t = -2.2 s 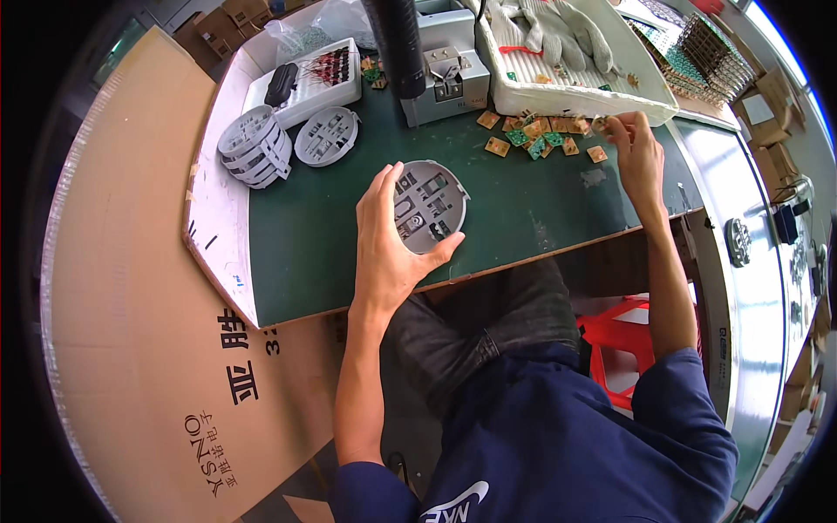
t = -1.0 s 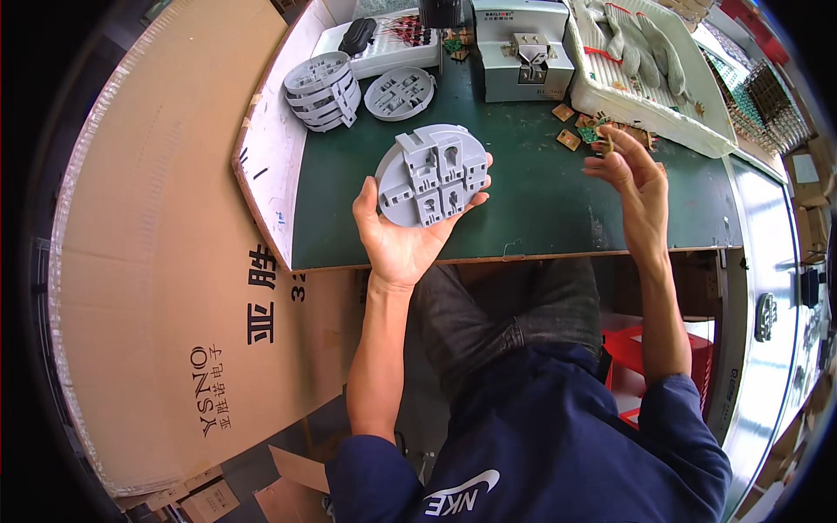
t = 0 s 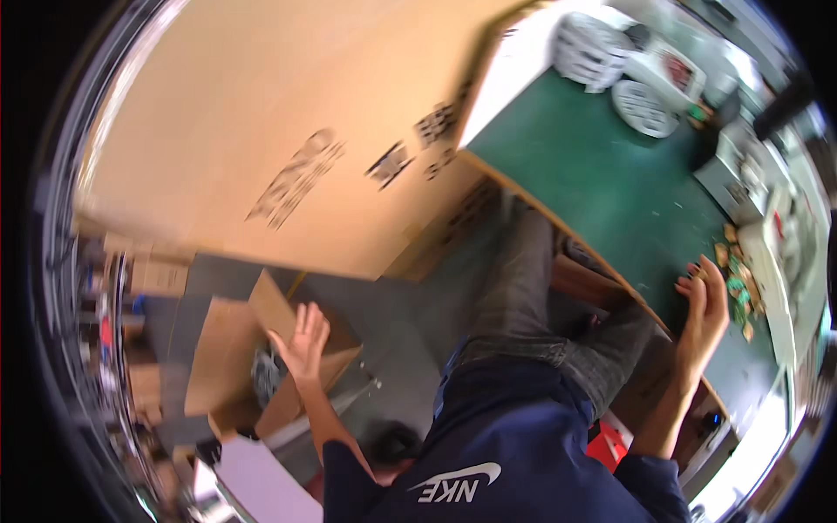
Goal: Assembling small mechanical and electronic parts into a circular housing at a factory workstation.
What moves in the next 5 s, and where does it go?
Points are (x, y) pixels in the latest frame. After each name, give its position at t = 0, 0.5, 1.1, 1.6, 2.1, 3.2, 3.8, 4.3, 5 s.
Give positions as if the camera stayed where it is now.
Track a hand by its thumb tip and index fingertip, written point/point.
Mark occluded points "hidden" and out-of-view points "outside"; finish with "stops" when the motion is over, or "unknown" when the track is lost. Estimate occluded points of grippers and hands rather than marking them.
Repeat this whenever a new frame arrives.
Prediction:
round gray plastic housing: (643, 109) (648, 92) (664, 121) (650, 143) (663, 160) (735, 210) (714, 210) (709, 205) (716, 207)
small green and tan circuit board: (694, 272) (721, 235) (735, 226) (736, 230) (742, 239) (751, 241) (733, 194) (718, 186) (727, 191)
left hand: (266, 331)/(302, 303) (688, 103)/(667, 70) (695, 155)/(687, 91) (659, 93)/(696, 128) (671, 115)/(698, 146) (738, 234)/(745, 226) (708, 241)/(712, 176) (707, 238)/(709, 182) (717, 239)/(715, 182)
right hand: (700, 277)/(700, 256) (714, 244)/(720, 225) (726, 234)/(729, 220) (730, 238)/(732, 218) (745, 245)/(742, 231) (738, 250)/(745, 227) (729, 205)/(736, 188) (715, 198)/(721, 180) (773, 146)/(789, 132)

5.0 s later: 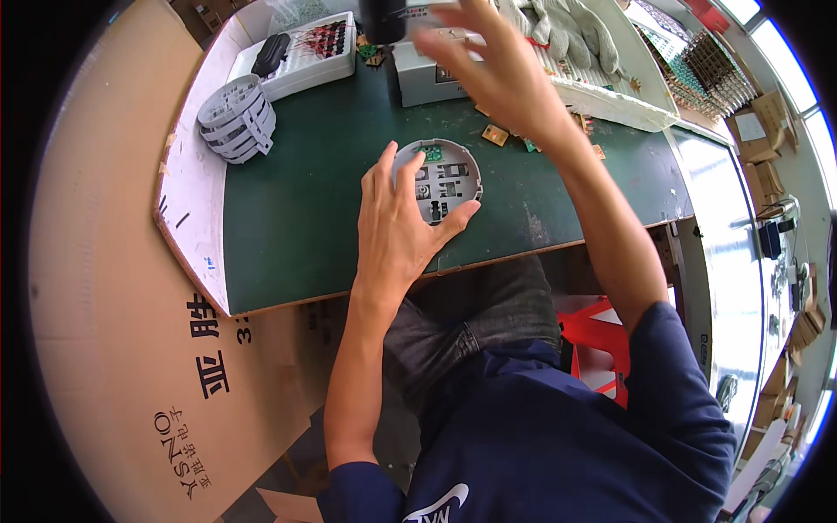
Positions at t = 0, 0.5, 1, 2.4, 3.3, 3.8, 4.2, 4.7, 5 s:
round gray plastic housing: (438, 182) (437, 176) (441, 170) (439, 181) (423, 190) (424, 184) (647, 154) (731, 243) (744, 311)
round gray plastic housing: (230, 102) (230, 102) (230, 102) (230, 102) (230, 102) (227, 99) (262, 98) (393, 173) (402, 172)
black electric screwdriver: (383, 20) outside (446, 0) (433, 75) (414, 30) (370, 17) stops
left hand: (473, 208)/(417, 155) (475, 207)/(413, 150) (474, 202)/(418, 147) (468, 210)/(418, 155) (368, 169)/(312, 120) (253, 91)/(220, 95) (289, 113)/(240, 57) (430, 205)/(373, 125) (408, 235)/(400, 123)
right hand: (420, 40)/outside outside outside (389, 34)/(400, 35) (346, 25)/outside (438, 254)/(414, 177) (659, 172)/(647, 159) (748, 244)/(749, 246) (666, 159)/(656, 133)

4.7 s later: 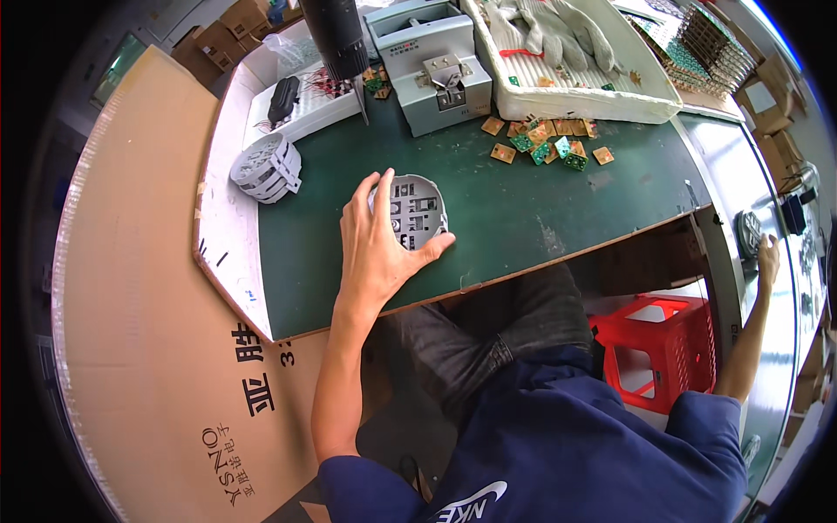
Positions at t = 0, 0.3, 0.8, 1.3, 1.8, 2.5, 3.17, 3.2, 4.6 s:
round gray plastic housing: (747, 234) (722, 415) stops
round gray plastic housing: (409, 213) (417, 214) (369, 263) (344, 283) (359, 289) (349, 395) hidden hidden hidden
round gray plastic housing: (260, 162) (260, 162) (260, 162) (260, 162) (260, 162) (260, 162) (260, 162) (260, 162) (313, 254)
small green and tan circuit board: hidden hidden hidden (476, 197) (468, 206) (472, 243) (482, 307) (481, 302) (463, 241)
left hand: (445, 240)/(387, 173) (428, 268)/(411, 169) (324, 283)/(369, 214) (276, 291)/(352, 233) (295, 296)/(368, 239) (291, 432)/(350, 349) outside outside (227, 291)/(292, 229)
right hand: (765, 232)/(766, 234) (665, 166)/(653, 141) (499, 172)/(493, 156) (471, 210)/(457, 191) (472, 220)/(453, 193) (479, 258)/(465, 232) (493, 317)/(476, 297) (491, 311)/(473, 291) (473, 257)/(461, 227)

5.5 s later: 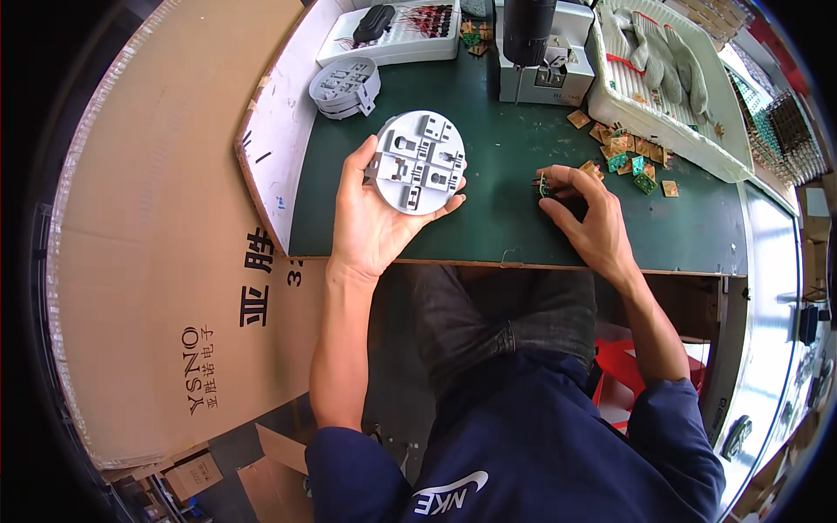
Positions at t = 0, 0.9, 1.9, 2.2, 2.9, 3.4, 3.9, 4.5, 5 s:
round gray plastic housing: (418, 162) (517, 176) (508, 177) (508, 177) (508, 177) (508, 177) (508, 177) (508, 177) (506, 184)
small green and tan circuit board: (543, 186) (568, 147) (550, 166) (540, 179) (549, 172) (547, 185) (549, 179) (549, 160) (500, 152)
left hand: (370, 135)/(428, 131) (543, 225)/(492, 128) (533, 181)/(525, 157) (524, 189)/(519, 172) (526, 197)/(519, 182) (531, 198)/(523, 186) (533, 194)/(525, 182) (524, 208)/(475, 151) (532, 214)/(478, 147)
right hand: (546, 203)/(546, 171) (571, 163)/(566, 139) (549, 186)/(542, 147) (540, 197)/(532, 163) (554, 189)/(542, 147) (541, 202)/(539, 164) (541, 196)/(541, 160) (549, 175)/(551, 129) (514, 162)/(502, 138)

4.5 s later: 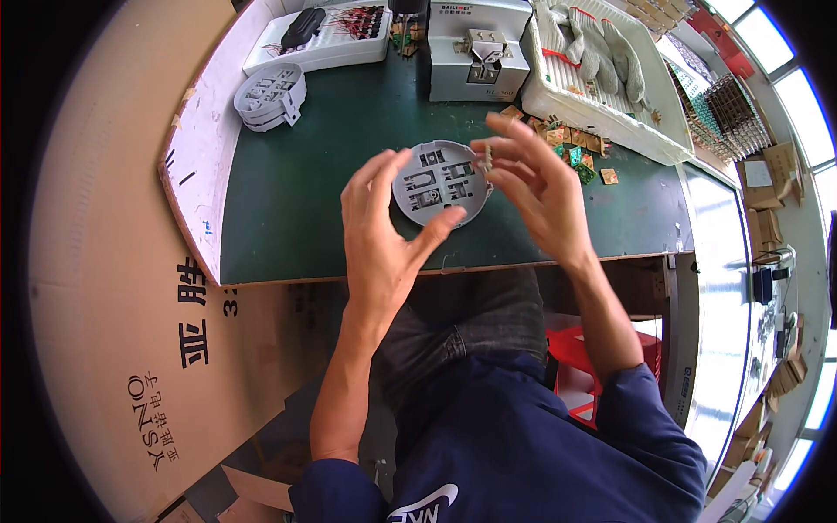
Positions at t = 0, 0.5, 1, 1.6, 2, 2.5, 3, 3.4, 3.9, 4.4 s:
round gray plastic housing: (439, 184) (438, 190) (436, 184) (455, 166) (458, 158) (456, 161) (453, 164) (447, 156) (456, 163) (749, 263)
round gray plastic housing: (268, 90) (268, 90) (268, 90) (268, 90) (268, 90) (268, 90) (268, 90) (268, 90) (268, 90) (275, 73)
black electric screwdriver: (408, 8) (408, 8) (408, 8) outside outside (477, 47) (462, 60) (447, 56) outside outside
small green and tan circuit board: (487, 160) (430, 155) (425, 153) (444, 141) (444, 138) (442, 142) (441, 145) (436, 139) (423, 128) hidden
left hand: (462, 215)/(403, 155) (470, 220)/(406, 151) (468, 215)/(418, 159) (486, 207)/(426, 146) (482, 203)/(429, 141) unknown
right hand: (488, 176)/(489, 124) (446, 165)/(432, 139) (447, 171)/(440, 153) outside outside outside (416, 18)/(432, 21) (394, 20)/(413, 18) (439, 129)/(456, 76) (745, 269)/(754, 255)

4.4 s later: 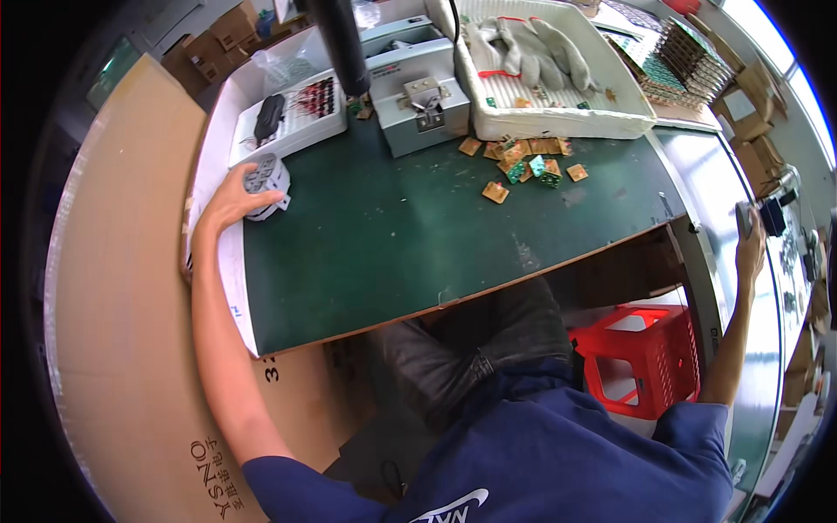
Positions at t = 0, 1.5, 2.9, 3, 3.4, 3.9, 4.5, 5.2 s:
round gray plastic housing: (744, 220) (713, 375) stops
round gray plastic housing: (263, 179) (393, 259) (420, 248) (417, 249) (417, 249) (412, 260) (410, 256) (415, 243)
black electric screwdriver: (340, 44) (340, 44) (340, 44) (340, 44) (340, 44) (340, 44) (340, 44) (346, 79)
small green and tan circuit board: hidden (505, 183) (466, 223) (467, 229) (447, 249) (395, 231) (388, 234) (397, 222)
left hand: (281, 199)/(252, 166) (412, 299)/(375, 207) (450, 274)/(416, 220) (442, 257)/(427, 230) (434, 264)/(429, 252) (451, 285)/(375, 237) (441, 282)/(389, 242) (446, 271)/(382, 225)
right hand: (745, 226)/(750, 208) (511, 193)/(492, 179) (469, 243)/(456, 213) (470, 246)/(455, 217) (452, 270)/(436, 241) (409, 236)/(389, 219) (420, 238)/(399, 225) (286, 34)/(300, 30)

